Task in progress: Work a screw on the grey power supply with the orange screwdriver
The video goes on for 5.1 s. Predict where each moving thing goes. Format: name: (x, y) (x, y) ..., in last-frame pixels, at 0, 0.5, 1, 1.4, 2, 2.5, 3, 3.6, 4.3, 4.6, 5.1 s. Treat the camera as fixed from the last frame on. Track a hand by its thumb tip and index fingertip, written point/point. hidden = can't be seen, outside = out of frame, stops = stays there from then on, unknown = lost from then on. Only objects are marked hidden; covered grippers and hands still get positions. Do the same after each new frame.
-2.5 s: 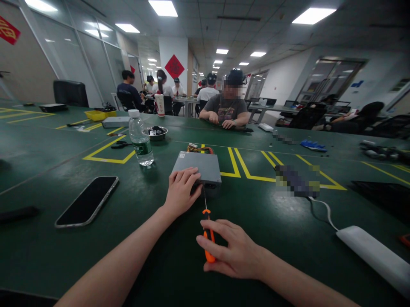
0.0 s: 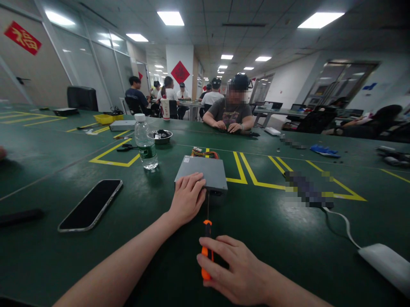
orange and black screwdriver: (208, 234) (209, 234) (208, 234) (209, 233) (212, 234) (210, 235) (209, 234) (212, 235) (213, 234) (211, 233) (220, 236)
right hand: (209, 280)/(200, 261) (211, 281)/(205, 262) (207, 280)/(200, 262) (210, 281)/(202, 260) (210, 279)/(207, 259) (212, 276)/(206, 261) (210, 279)/(205, 264) (212, 279)/(209, 261) (214, 279)/(207, 259) (214, 283)/(205, 258) (224, 287)/(220, 264)

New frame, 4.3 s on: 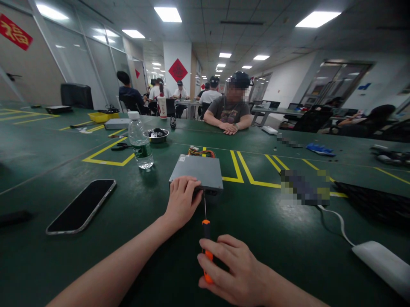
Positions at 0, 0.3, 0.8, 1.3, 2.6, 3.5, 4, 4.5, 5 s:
orange and black screwdriver: (207, 235) (205, 234) (213, 237) (228, 237) (223, 237) (222, 237) (224, 237) (221, 237) (219, 237)
right hand: (206, 282)/(200, 261) (207, 286)/(198, 260) (216, 290)/(213, 267) (231, 281)/(226, 262) (218, 286)/(221, 267) (221, 284)/(220, 267) (219, 285)/(221, 266) (219, 286)/(220, 266) (215, 290)/(219, 265)

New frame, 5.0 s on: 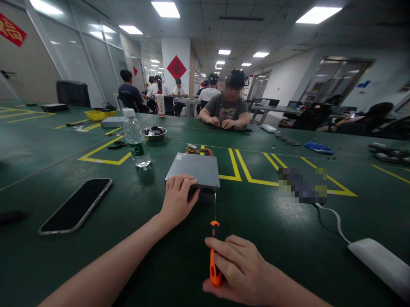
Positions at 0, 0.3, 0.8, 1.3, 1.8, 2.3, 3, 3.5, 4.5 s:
orange and black screwdriver: (215, 235) (214, 235) (215, 235) (213, 236) (205, 236) (204, 233) (200, 234) stops
right hand: (209, 289)/(213, 264) (211, 284)/(205, 260) (211, 286)/(206, 259) (209, 286)/(204, 256) (205, 291)/(200, 264) (200, 285)/(197, 257) (196, 281)/(191, 266) (191, 284)/(187, 263) (194, 283)/(189, 260)

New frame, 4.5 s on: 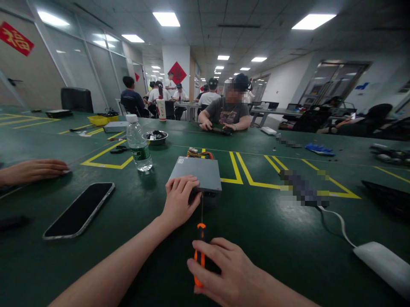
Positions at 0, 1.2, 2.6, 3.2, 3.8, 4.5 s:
orange and black screwdriver: (201, 238) (205, 235) (209, 235) (233, 236) (235, 232) (219, 237)
right hand: (197, 288)/(192, 265) (202, 275)/(195, 258) (204, 290)/(206, 260) (239, 289)/(234, 262) (232, 275)/(232, 255) (213, 294)/(210, 263)

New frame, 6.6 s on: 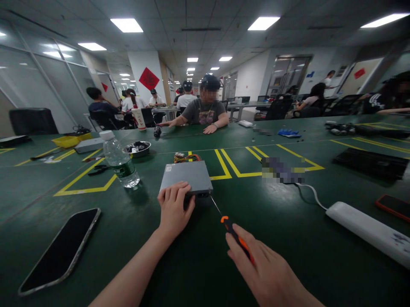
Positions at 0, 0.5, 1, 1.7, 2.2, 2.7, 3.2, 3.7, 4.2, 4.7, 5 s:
orange and black screwdriver: (232, 229) (227, 233) (219, 235) (227, 234) (224, 231) (218, 237) (209, 233) (206, 235) stops
right hand: (241, 254)/(225, 240) (239, 254)/(222, 238) (225, 259)/(218, 242) (228, 256)/(227, 234) (230, 253)/(223, 236) (226, 258)/(216, 240) (216, 256)/(206, 238) (212, 258)/(202, 239) (200, 264)/(195, 246) (213, 283)/(204, 265) (214, 285)/(202, 264)

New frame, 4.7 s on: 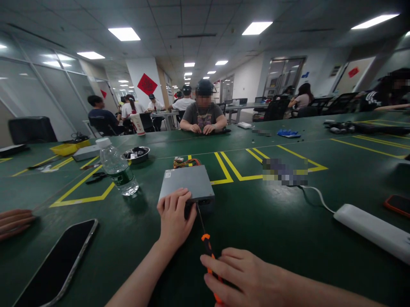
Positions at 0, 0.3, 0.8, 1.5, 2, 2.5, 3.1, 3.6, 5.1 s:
orange and black screwdriver: (208, 249) (209, 248) (208, 248) (211, 247) (210, 246) (212, 245) (207, 246) (210, 247) (231, 240)
right hand: (218, 304)/(208, 281) (220, 306)/(205, 280) outside/(205, 280) outside/(214, 281) (220, 300)/(217, 285) (218, 298)/(211, 285) (218, 300)/(209, 281) (215, 299)/(213, 281) (241, 290)/(230, 267)

